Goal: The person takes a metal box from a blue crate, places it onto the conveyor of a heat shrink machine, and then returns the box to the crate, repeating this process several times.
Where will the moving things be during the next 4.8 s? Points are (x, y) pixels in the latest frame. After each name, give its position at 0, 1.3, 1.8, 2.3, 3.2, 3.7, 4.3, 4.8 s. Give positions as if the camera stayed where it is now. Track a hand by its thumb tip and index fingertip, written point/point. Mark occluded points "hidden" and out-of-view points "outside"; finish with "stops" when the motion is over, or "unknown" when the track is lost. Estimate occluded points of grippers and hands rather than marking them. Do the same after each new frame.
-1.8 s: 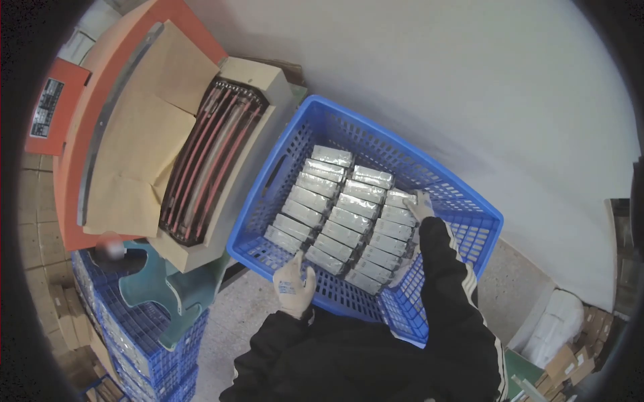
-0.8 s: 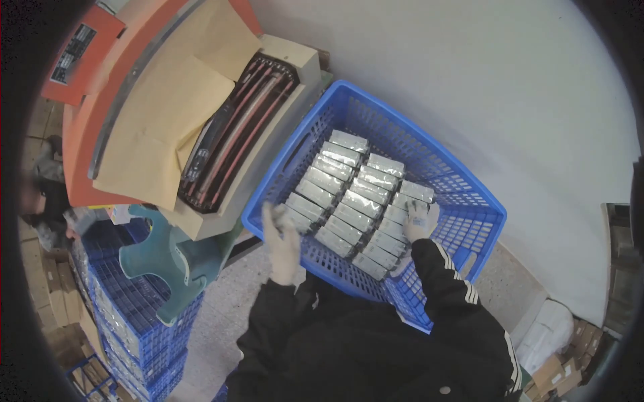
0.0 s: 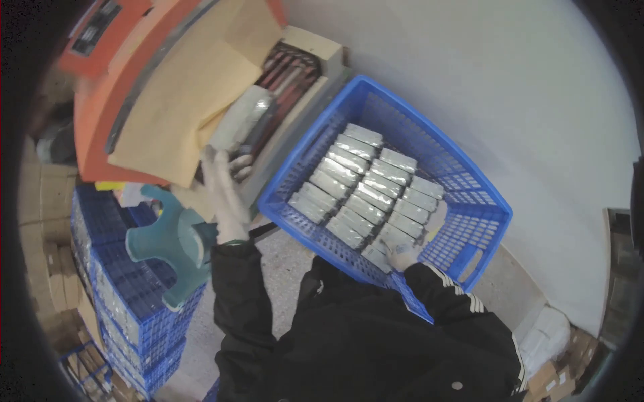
shrink-wrapped silver metal box: (245, 121) (454, 217) (444, 207) stops
left hand: (220, 147)/(220, 144) (317, 218)/(308, 203) (290, 205)/(280, 189) (249, 208)/(233, 191) (215, 174)/(208, 165) (185, 173)/(188, 170) (227, 175)/(220, 168) (207, 170)/(202, 166)
right hand: (387, 245)/(385, 240) (452, 228)/(461, 234) (440, 209)/(443, 206) (312, 131)/(311, 117) (272, 107)/(273, 98) (272, 100)/(277, 87) (279, 104)/(286, 90) (264, 87)/(282, 67)

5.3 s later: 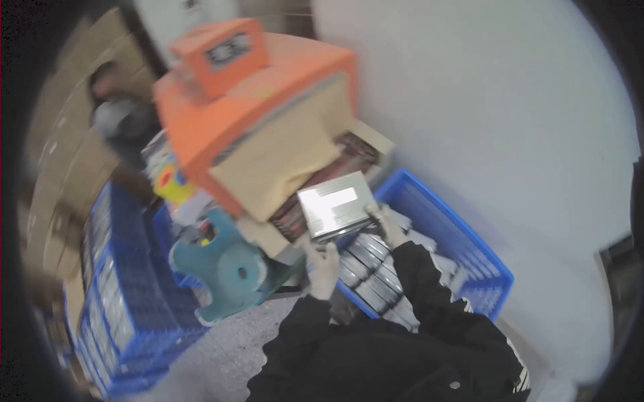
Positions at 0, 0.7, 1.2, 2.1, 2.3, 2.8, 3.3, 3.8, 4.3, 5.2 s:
shrink-wrapped silver metal box: (336, 205) (474, 290) (457, 284) hidden hidden (466, 284) stops
shrink-wrapped silver metal box: hidden hidden hidden (304, 193) (309, 193) (453, 300) (434, 323) (430, 318) (433, 315) (440, 308)
shrink-wrapped silver metal box: hidden hidden hidden hidden hidden hidden hidden hidden (305, 187) (466, 318)
left hand: (328, 245)/(309, 234) (388, 294)/(382, 283) (386, 294)/(384, 282) (292, 211)/(276, 202) (298, 235)/(292, 230) (389, 299)/(388, 294) (384, 297)/(385, 292) (383, 290)/(382, 285) (292, 208)/(280, 199) (410, 315)/(411, 311)
right hand: (367, 204)/(371, 205) (467, 297)/(479, 306) (459, 295)/(466, 294) (329, 158)/(331, 153) (334, 182)/(337, 180) (454, 315)/(466, 310) (432, 329)/(449, 331) (429, 317)/(431, 326) (327, 166)/(338, 152) (458, 329)/(474, 332)

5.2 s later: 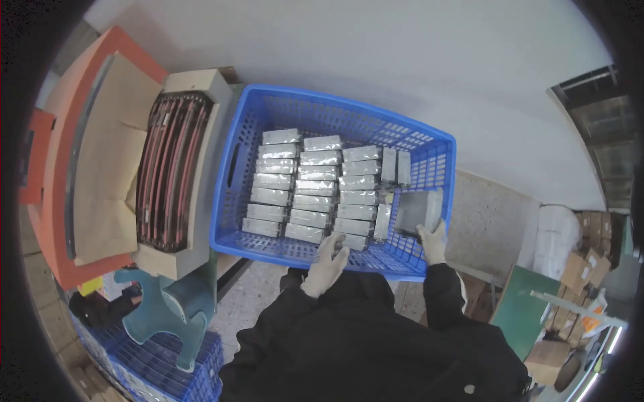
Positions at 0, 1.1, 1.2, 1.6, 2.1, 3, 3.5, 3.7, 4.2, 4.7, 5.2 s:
shrink-wrapped silver metal box: (420, 212) (396, 221) (394, 221) (388, 223) hidden hidden hidden hidden hidden hidden hidden
shrink-wrapped silver metal box: hidden hidden hidden hidden hidden (155, 192) (155, 192) (155, 192) (213, 226) (230, 238) (225, 248)
left hand: (345, 247)/(346, 239) (320, 249)/(319, 237) (319, 249)/(318, 238) (308, 253)/(301, 246) (284, 257)/(285, 260) (172, 238)/(177, 232) (216, 225)/(221, 217) (243, 237)/(245, 229) (226, 257)/(218, 245) (251, 263)/(247, 249) (186, 252)/(175, 245)
right hand: (418, 225)/(439, 218) (386, 216)/(403, 208) (370, 204)/(384, 190) (304, 224)/(304, 197) (248, 245)/(257, 235) (244, 259)/(246, 237) (244, 256)/(245, 237) (184, 181)/(203, 150) (236, 201)/(243, 178) (243, 240)/(246, 218) (183, 170)/(178, 154)

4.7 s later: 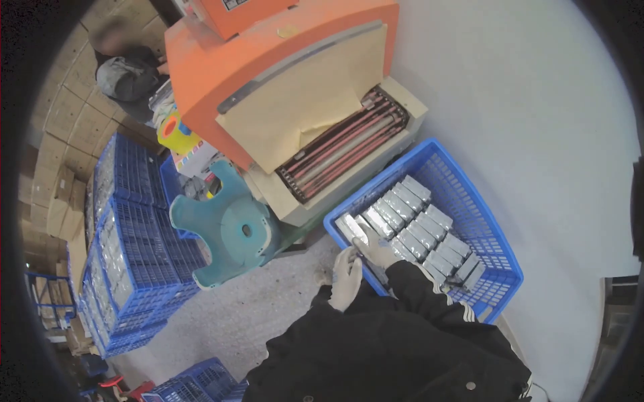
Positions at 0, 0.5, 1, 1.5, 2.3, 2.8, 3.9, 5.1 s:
shrink-wrapped silver metal box: hidden hidden (327, 151) (420, 208) (367, 221) (364, 220) stops
shrink-wrapped silver metal box: hidden hidden hidden hidden hidden hidden (431, 198) (383, 212)
left hand: (355, 260)/(355, 248) (329, 212)/(315, 198) (315, 173)/(296, 166) (374, 253)/(372, 238) (380, 248)/(376, 226) (380, 249)/(374, 226) (379, 251)/(375, 227) (389, 245)/(393, 225)
right hand: (354, 239)/(362, 226) (371, 158)/(373, 143) (351, 128)/(363, 124) (434, 224)/(447, 205) (389, 216)/(381, 218) (365, 133)/(371, 120) (441, 215)/(456, 198) (392, 245)/(389, 253)

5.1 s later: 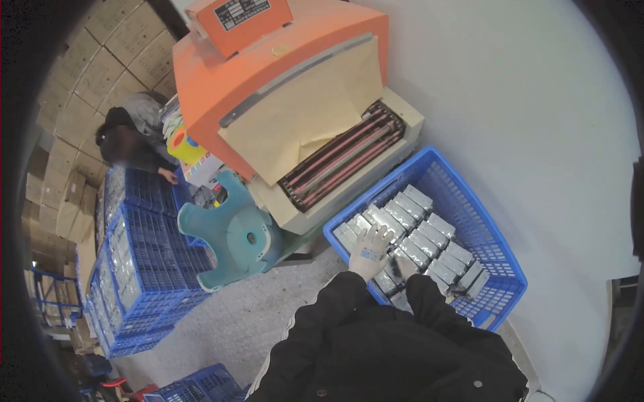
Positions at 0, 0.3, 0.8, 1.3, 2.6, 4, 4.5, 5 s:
shrink-wrapped silver metal box: hidden hidden (334, 154) (333, 159) (393, 211) stops
shrink-wrapped silver metal box: hidden hidden hidden hidden hidden (323, 158) (336, 168) (448, 195)
left hand: (387, 253)/(391, 233) (387, 254)/(390, 234) (387, 254)/(390, 233) (386, 254)/(389, 233) (393, 253)/(384, 226) (327, 198)/(299, 185) (324, 202)/(308, 188) (395, 246)/(386, 227)
right hand: (394, 253)/(391, 261) (393, 262)/(390, 272) (420, 197)/(417, 193) (351, 142)/(367, 141) (407, 213)/(404, 208) (366, 147)/(370, 133) (377, 154)/(385, 154) (461, 214)/(472, 202)

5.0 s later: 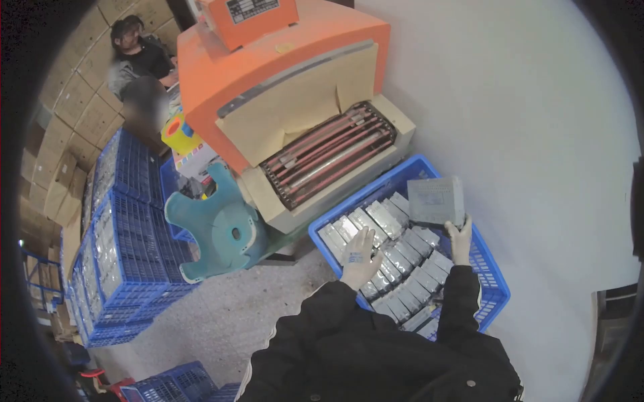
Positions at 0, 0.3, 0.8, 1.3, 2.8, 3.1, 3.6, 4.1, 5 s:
shrink-wrapped silver metal box: (435, 201) (397, 209) (391, 206) (392, 206) (392, 206) (392, 206) (392, 206) (392, 206) hidden
shrink-wrapped silver metal box: hidden hidden hidden hidden (348, 165) (434, 181) (403, 195) (403, 195) (416, 191)
shrink-wrapped silver metal box: hidden hidden hidden hidden hidden hidden hidden (312, 157) (332, 171)
left hand: (380, 249)/(371, 230) (378, 258)/(372, 238) (377, 257)/(373, 239) (376, 259)/(373, 241) (344, 219)/(319, 203) (383, 246)/(379, 228) (397, 245)/(386, 217) (395, 236)/(385, 211) (338, 208)/(312, 196)
right hand: (447, 221)/(458, 210) (407, 220)/(412, 215) (409, 225)/(386, 224) (412, 235)/(405, 238) (376, 161)/(387, 154) (448, 192)/(463, 177) (415, 196)/(419, 191) (424, 202)/(420, 205) (370, 166)/(381, 164)

